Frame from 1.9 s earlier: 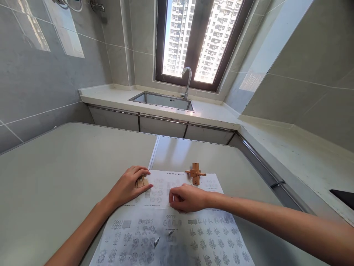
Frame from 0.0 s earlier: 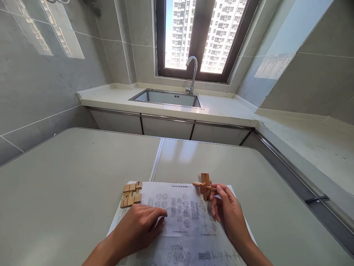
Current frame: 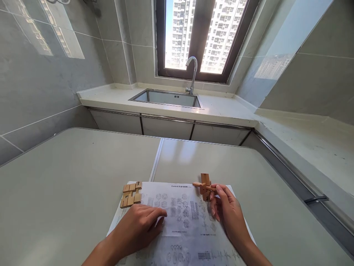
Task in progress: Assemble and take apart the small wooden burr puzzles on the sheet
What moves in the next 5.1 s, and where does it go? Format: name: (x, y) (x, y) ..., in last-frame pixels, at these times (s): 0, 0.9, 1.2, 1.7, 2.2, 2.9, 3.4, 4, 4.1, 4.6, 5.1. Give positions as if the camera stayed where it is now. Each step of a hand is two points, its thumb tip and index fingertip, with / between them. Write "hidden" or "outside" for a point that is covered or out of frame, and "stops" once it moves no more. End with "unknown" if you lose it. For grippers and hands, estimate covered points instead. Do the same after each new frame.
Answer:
dark wooden slat with side notch: (206, 185) (192, 213) (189, 216) (186, 220) (188, 219) (188, 216) (185, 216) (182, 223) (182, 225) (188, 238) (197, 208)
dark numbered wooden slat with side notch: (206, 183) (182, 216) (176, 220) (175, 224) (177, 223) (177, 229) (183, 212) (180, 215) (180, 215) (183, 223) (169, 206)
dark wooden slat with closed slot: (205, 187) (192, 217) (189, 220) (186, 226) (186, 223) (191, 229) (179, 221) (177, 224) (177, 224) (193, 230) (174, 215)
left hand: (160, 217)/(167, 219) (185, 246)/(186, 193) (187, 247)/(189, 196) (182, 244)/(189, 199) (182, 241)/(189, 199) (185, 229)/(191, 205) (193, 261)/(182, 191) (186, 243)/(186, 199) (186, 238)/(185, 198) (187, 233)/(193, 209) (180, 217)/(171, 187)
right hand: (218, 186)/(211, 190) (200, 207)/(198, 208) (199, 212)/(194, 214) (195, 215)/(191, 218) (195, 213)/(190, 217) (195, 216)/(191, 215) (195, 220)/(191, 220) (192, 226)/(188, 224) (192, 226)/(188, 222) (187, 263)/(188, 205) (195, 226)/(199, 194)

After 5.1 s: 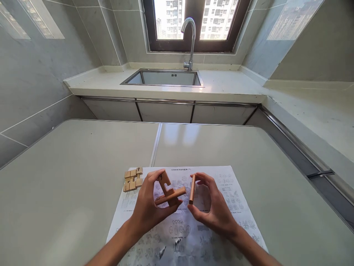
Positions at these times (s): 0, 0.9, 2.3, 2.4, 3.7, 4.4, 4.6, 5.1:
dark numbered wooden slat with side notch: (168, 188) (174, 193) (174, 191) (174, 191) hidden hidden hidden (174, 189)
dark wooden slat with closed slot: (171, 196) (175, 201) (174, 204) (174, 204) (183, 210) (184, 210) (184, 211) (187, 204)
left hand: (177, 197)/(166, 172) (184, 213)/(175, 176) (180, 206)/(185, 197) (180, 206)/(185, 196) (181, 204)/(186, 199) (179, 205)/(186, 200) (179, 205)/(186, 200) (169, 191)/(174, 188)
right hand: (192, 204)/(195, 176) (191, 201)/(185, 195) (188, 204)/(185, 208) (189, 203)/(186, 206) (190, 209)/(186, 206) (189, 210)/(187, 208) (189, 212)/(186, 208) (195, 197)/(192, 199)

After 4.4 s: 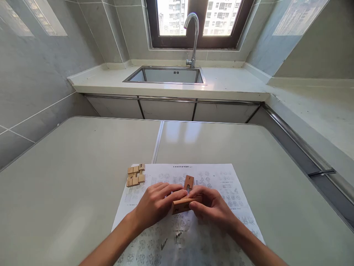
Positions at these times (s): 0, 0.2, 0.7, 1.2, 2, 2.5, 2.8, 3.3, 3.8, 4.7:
dark wooden slat with side notch: (189, 185) (189, 185) (189, 185) (189, 185) (189, 185) (189, 185) (192, 187) (189, 197) (182, 205) (162, 180)
dark numbered wooden slat with side notch: hidden hidden (176, 184) (172, 183) (175, 192) (175, 194) (177, 194) (177, 196) (170, 204) (153, 184)
dark wooden slat with closed slot: (185, 205) (185, 205) (188, 199) (200, 202) (196, 200) (194, 199) (196, 198) (196, 199) (189, 204) (167, 171)
left hand: (180, 200)/(187, 195) (180, 200)/(187, 195) (171, 186)/(176, 183) (171, 185)/(173, 172) (173, 189)/(179, 181) (175, 191)/(181, 183) (179, 195)/(184, 186) (184, 214)/(186, 190) (187, 217)/(190, 192) (169, 185)/(175, 174)
right hand: (190, 205)/(188, 203) (190, 206)/(187, 202) (196, 192)/(193, 194) (200, 182)/(204, 195) (199, 181)/(196, 183) (198, 180)/(194, 179) (197, 181)/(191, 175) (200, 186)/(189, 182) (200, 189)/(188, 187) (197, 187)/(190, 186)

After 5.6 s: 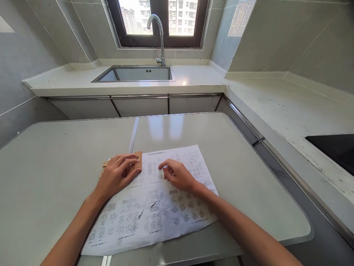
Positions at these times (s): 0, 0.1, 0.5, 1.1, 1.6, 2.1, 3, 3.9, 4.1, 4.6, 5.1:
left hand: (137, 168)/(137, 165) (126, 164)/(125, 166) (89, 163)/(77, 172) (98, 165)/(88, 173) (99, 164)/(89, 173) (99, 164)/(90, 173) (99, 164)/(90, 173) (99, 164)/(90, 173) (99, 165)/(90, 173) (100, 164)/(91, 173) (106, 162)/(102, 162)

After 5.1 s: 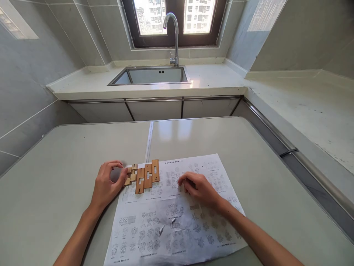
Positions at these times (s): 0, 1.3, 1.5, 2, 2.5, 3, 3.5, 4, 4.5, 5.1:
light notched wooden block: (127, 177) (118, 173) (135, 182) (152, 189) (168, 196) (172, 193) (173, 193) (173, 190) (172, 191) (175, 196)
light notched wooden block: (132, 174) (122, 170) (142, 181) (179, 206) stops
light notched wooden block: (134, 171) (126, 166) (146, 175) (182, 195) (181, 193) (189, 182) (184, 187) (180, 192) (175, 192) (175, 191)
left hand: (126, 170)/(122, 169) (128, 170)/(126, 164) (150, 185)/(144, 167) (193, 213)/(193, 184) (171, 213)/(169, 186) (176, 206)/(174, 181) (174, 205)/(174, 182) (177, 206)/(174, 183) (176, 204)/(172, 182) (177, 210)/(176, 188)
right hand: (186, 182)/(179, 186) (185, 183)/(179, 188) (185, 182)/(180, 187) (190, 175)/(185, 179) (182, 206)/(179, 184) (183, 197)/(186, 183) (185, 183)/(183, 186) (179, 197)/(183, 190) (178, 197)/(178, 191) (177, 197)/(180, 194)

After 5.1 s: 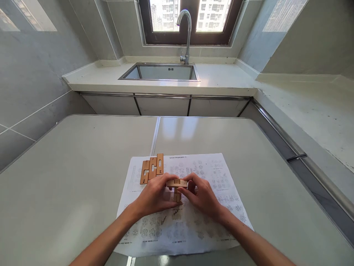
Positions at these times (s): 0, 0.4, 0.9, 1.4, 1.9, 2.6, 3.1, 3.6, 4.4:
light notched wooden block: (177, 188) (177, 188) (176, 188) (176, 188) (171, 179) (172, 180) (172, 181) (174, 189) (176, 195)
light notched wooden block: (178, 198) (178, 198) (178, 198) (178, 198) (178, 188) (185, 180) (183, 182) (183, 191) (183, 190)
light notched wooden block: (178, 183) (176, 181) (176, 184) (176, 183) (170, 175) (172, 175) (172, 176) (175, 182) (176, 188)
left hand: (179, 201)/(179, 180) (181, 205)/(177, 180) (180, 204)/(177, 179) (178, 204)/(177, 180) (178, 191)/(170, 171) (178, 192)/(171, 170) (178, 193)/(172, 171) (178, 197)/(177, 177) (181, 204)/(180, 182)
right hand: (179, 188)/(183, 186) (183, 186)/(180, 182) (183, 188)/(181, 184) (182, 188)/(180, 183) (179, 192)/(179, 181) (182, 190)/(184, 169) (180, 197)/(180, 170) (180, 200)/(176, 184) (181, 198)/(174, 186)

